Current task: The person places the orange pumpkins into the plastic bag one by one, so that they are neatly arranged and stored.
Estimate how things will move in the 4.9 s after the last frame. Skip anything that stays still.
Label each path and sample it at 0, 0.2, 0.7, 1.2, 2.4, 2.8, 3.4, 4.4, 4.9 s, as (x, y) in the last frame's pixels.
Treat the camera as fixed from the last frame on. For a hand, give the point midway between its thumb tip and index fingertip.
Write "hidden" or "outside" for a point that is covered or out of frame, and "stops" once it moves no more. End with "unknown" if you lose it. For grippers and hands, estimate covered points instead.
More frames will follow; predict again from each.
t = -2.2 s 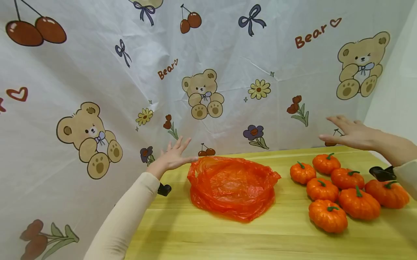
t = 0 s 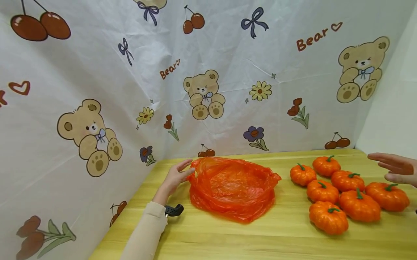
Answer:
small orange pumpkin: (388, 197) (388, 197) (388, 197) (387, 197) (388, 180) (381, 170) (341, 160) (291, 153) (268, 153)
right hand: (380, 162) (385, 168) (386, 184) (391, 193) (389, 176) (380, 163) (345, 156) (295, 149) (268, 150)

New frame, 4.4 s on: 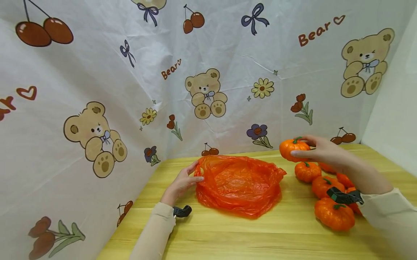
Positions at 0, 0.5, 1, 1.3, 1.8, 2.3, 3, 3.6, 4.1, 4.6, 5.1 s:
small orange pumpkin: (295, 150) (271, 150) (259, 148) (246, 147) (228, 149) (217, 153) (211, 163) (214, 166) stops
right hand: (299, 146) (271, 148) (258, 147) (245, 147) (229, 150) (218, 153) (216, 163) (220, 166) (221, 167) (222, 162) (219, 158)

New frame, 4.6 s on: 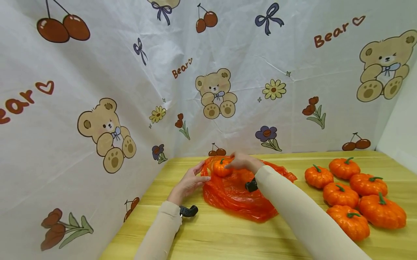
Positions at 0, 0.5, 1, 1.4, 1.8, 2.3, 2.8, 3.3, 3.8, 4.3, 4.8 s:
right hand: (230, 163) (227, 159) (230, 161) (237, 164) (250, 166) (269, 175) (293, 181) (323, 183) (358, 183) (373, 187) (376, 196)

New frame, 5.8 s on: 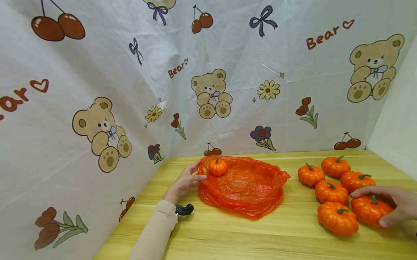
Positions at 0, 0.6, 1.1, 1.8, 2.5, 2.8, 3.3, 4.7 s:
small orange pumpkin: (373, 211) (369, 201) (355, 189) (326, 170) (299, 161) (279, 158) (260, 152) (234, 162)
right hand: (371, 207) (367, 197) (352, 184) (324, 165) (295, 156) (277, 153) (256, 147) (233, 160)

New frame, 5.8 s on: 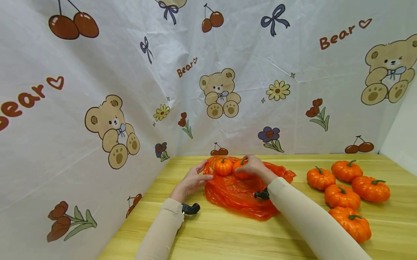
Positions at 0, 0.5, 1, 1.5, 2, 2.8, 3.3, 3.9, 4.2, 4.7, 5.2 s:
small orange pumpkin: (352, 223) (352, 223) (352, 223) (352, 223) (352, 223) (352, 223) (352, 223) (352, 223) (352, 223) (352, 223) (359, 234)
right hand: (243, 167) (245, 165) (248, 157) (251, 155) (259, 161) (294, 176) (319, 192) (338, 207) (339, 213) (346, 220) (350, 229)

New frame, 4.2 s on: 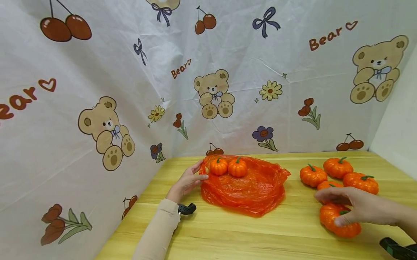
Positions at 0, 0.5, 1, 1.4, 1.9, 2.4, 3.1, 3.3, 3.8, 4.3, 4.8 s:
small orange pumpkin: (340, 220) (340, 220) (340, 221) (343, 224) (344, 229) (329, 209) (309, 186) (304, 175) (288, 159) (274, 153) (263, 152)
right hand: (330, 209) (337, 215) (341, 223) (341, 223) (340, 223) (323, 200) (305, 178) (300, 169) (284, 156) (270, 151) (260, 152)

